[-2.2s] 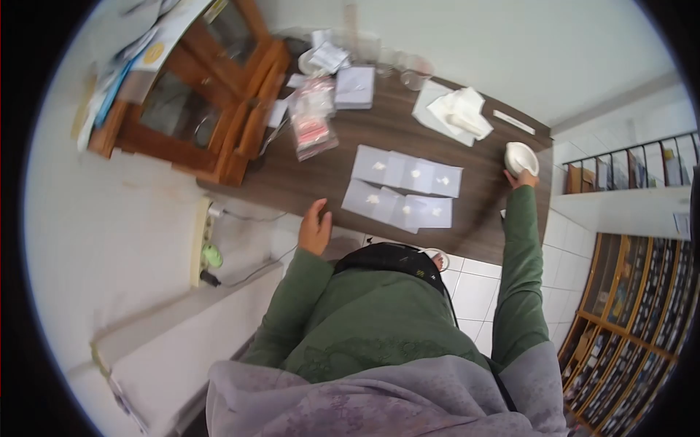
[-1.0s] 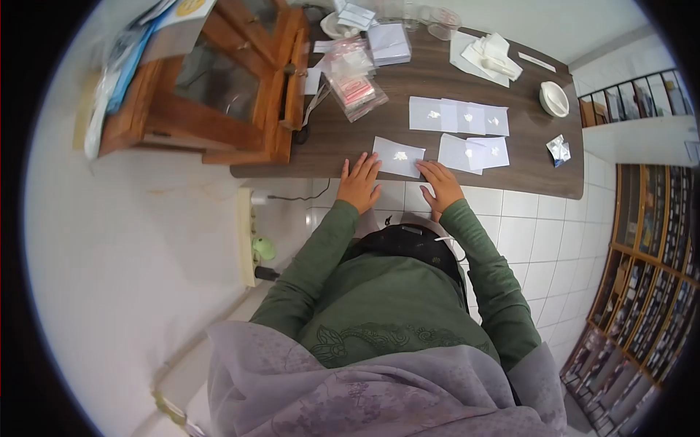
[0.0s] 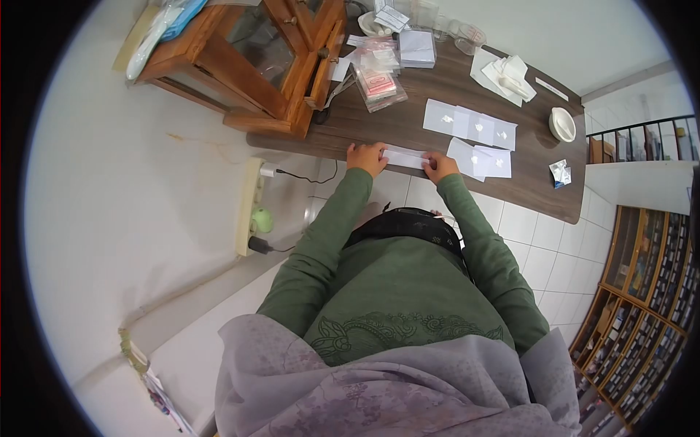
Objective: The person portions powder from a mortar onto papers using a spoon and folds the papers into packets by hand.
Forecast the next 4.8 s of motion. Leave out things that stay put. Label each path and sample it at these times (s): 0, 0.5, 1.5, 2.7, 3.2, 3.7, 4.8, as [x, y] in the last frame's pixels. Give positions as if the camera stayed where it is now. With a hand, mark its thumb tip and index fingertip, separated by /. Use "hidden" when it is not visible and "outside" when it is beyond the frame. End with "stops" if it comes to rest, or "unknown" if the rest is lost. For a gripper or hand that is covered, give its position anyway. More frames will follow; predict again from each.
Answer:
white powder wrapping paper: [405, 157] [403, 156] [404, 154] [402, 157] [422, 161] [466, 160] [475, 150]
left hand: [385, 161]/[385, 151] [383, 159]/[379, 140] [384, 154]/[392, 145] [388, 152]/[391, 146] [408, 156]/[409, 155] [452, 158]/[453, 157] [462, 146]/[463, 145]
right hand: [423, 165]/[426, 158] [421, 160]/[428, 150] [423, 155]/[419, 150] [415, 158]/[421, 152] [438, 159]/[436, 159] [483, 166]/[481, 167] [488, 156]/[488, 154]

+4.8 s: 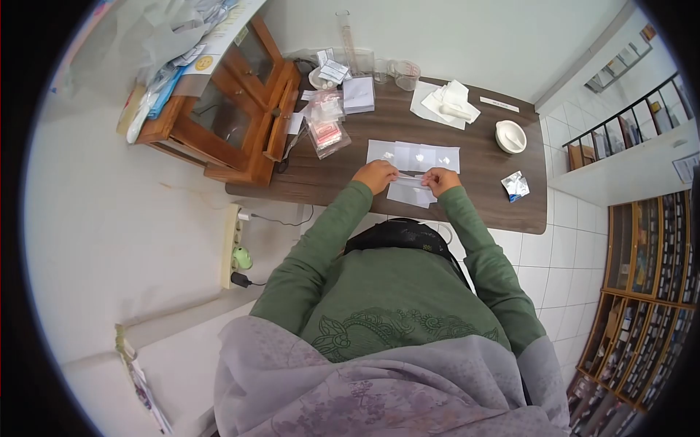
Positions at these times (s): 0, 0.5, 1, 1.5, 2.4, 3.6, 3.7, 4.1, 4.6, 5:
white powder wrapping paper: [409, 179] [366, 194] [363, 193] [362, 192] [364, 194] [361, 195] [361, 195] [359, 202] [359, 203] [355, 212]
left hand: [393, 178]/[395, 176] [353, 191]/[354, 189] [344, 195]/[350, 191] [346, 195]/[350, 193] [360, 212]/[356, 186] [354, 217]/[354, 188] [354, 217]/[353, 189] [347, 215]/[351, 195] [348, 210]/[352, 195] [343, 214]/[349, 208]
right hand: [424, 182]/[423, 180] [380, 193]/[380, 189] [381, 197]/[376, 194] [381, 200]/[376, 196] [383, 207]/[375, 194] [367, 219]/[365, 190] [369, 221]/[368, 191] [372, 225]/[365, 199] [374, 215]/[365, 199] [372, 220]/[362, 209]

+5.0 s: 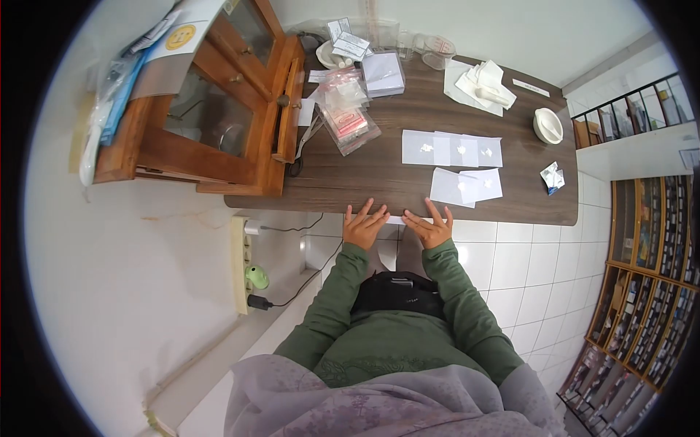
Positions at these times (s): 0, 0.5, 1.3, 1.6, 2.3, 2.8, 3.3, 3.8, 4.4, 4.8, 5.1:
white powder wrapping paper: [396, 220] [486, 292] [582, 407] [579, 380] [535, 307] [527, 305] [522, 292] [517, 279] [519, 280] [522, 283] [525, 290]
left hand: [380, 222]/[387, 214] [424, 267]/[452, 258] [574, 367]/[578, 372] [558, 348]/[588, 358] [531, 277]/[549, 235] [495, 297]/[552, 279] [502, 301]/[528, 262] [499, 290]/[516, 263] [506, 289]/[514, 271] [509, 292]/[520, 272] [510, 297]/[520, 278]
right hand: [416, 227]/[406, 217] [537, 293]/[521, 307] [573, 426]/[575, 427] [586, 383]/[590, 380] [534, 339]/[549, 321] [541, 309]/[546, 292] [518, 311]/[540, 275] [528, 278]/[538, 266] [529, 283]/[543, 281] [530, 287]/[543, 287] [531, 296]/[545, 295]

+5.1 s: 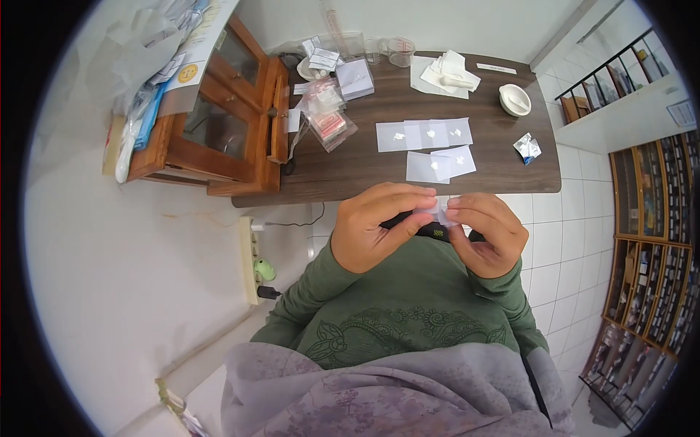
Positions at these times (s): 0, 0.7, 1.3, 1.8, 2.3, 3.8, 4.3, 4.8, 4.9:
left hand: [426, 218]/[428, 198] [432, 232]/[435, 210] [431, 232]/[434, 211] [432, 228]/[438, 208] [430, 226]/[433, 207] [435, 239]/[439, 223] [435, 239]/[438, 220] [433, 236]/[438, 217] [432, 234]/[434, 215]
right hand: [453, 220]/[453, 209] [459, 227]/[457, 218] [457, 226]/[456, 218] [457, 221]/[456, 213] [458, 221]/[454, 211] [452, 231]/[453, 220] [453, 231]/[459, 222] [451, 228]/[456, 217] [448, 228]/[454, 217]

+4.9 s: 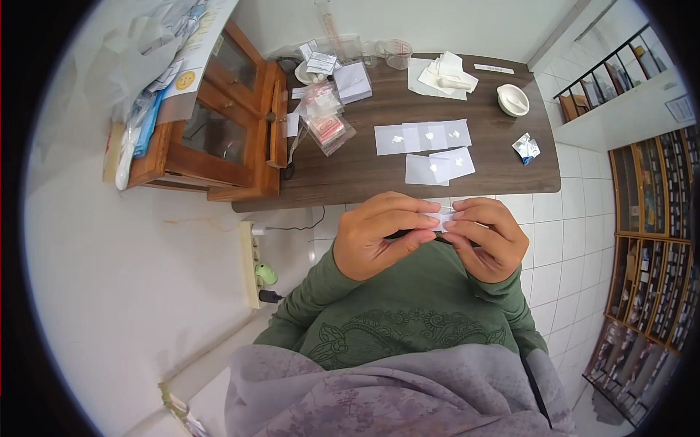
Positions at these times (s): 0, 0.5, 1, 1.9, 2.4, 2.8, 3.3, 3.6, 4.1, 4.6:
white powder wrapping paper: [441, 220] [440, 217] [437, 212] [438, 209] [434, 212] [453, 228] [451, 239] [451, 242] [445, 232] [445, 233]
left hand: [430, 238]/[432, 219] [429, 235]/[431, 219] [428, 230]/[430, 213] [427, 224]/[422, 190] [426, 227]/[421, 186] [432, 237]/[433, 210] [426, 243]/[433, 228] [425, 250]/[433, 234] [431, 245]/[435, 214] [437, 247]/[438, 218]
right hand: [446, 232]/[451, 221] [448, 229]/[452, 216] [445, 232]/[448, 214] [450, 221]/[464, 205] [443, 227]/[454, 213] [449, 233]/[453, 220] [447, 247]/[467, 227] [449, 253]/[464, 240] [451, 250]/[470, 219] [451, 249]/[468, 223]

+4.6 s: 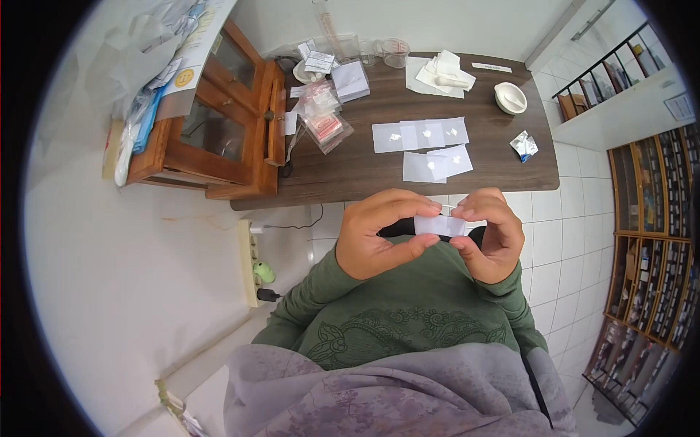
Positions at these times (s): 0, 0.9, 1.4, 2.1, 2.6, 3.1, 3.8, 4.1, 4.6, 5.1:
white powder wrapping paper: [440, 225] [452, 237] [453, 250] [451, 232] [456, 230] [454, 235] [447, 226] [445, 230] [439, 226] [439, 241]
left hand: [432, 240]/[432, 209] [433, 241]/[434, 233] [425, 252]/[439, 250] [418, 243]/[436, 234] [431, 244]/[433, 221] [430, 240]/[433, 226] [430, 228]/[435, 217] [428, 232]/[429, 222] [413, 222]/[413, 212] [418, 240]/[419, 237]
right hand: [446, 241]/[462, 214] [443, 251]/[456, 215] [468, 248]/[456, 224] [454, 242]/[454, 210] [459, 237]/[468, 220] [456, 242]/[467, 231] [441, 230]/[447, 219] [442, 232]/[445, 221] [444, 239]/[453, 217] [449, 244]/[461, 233]

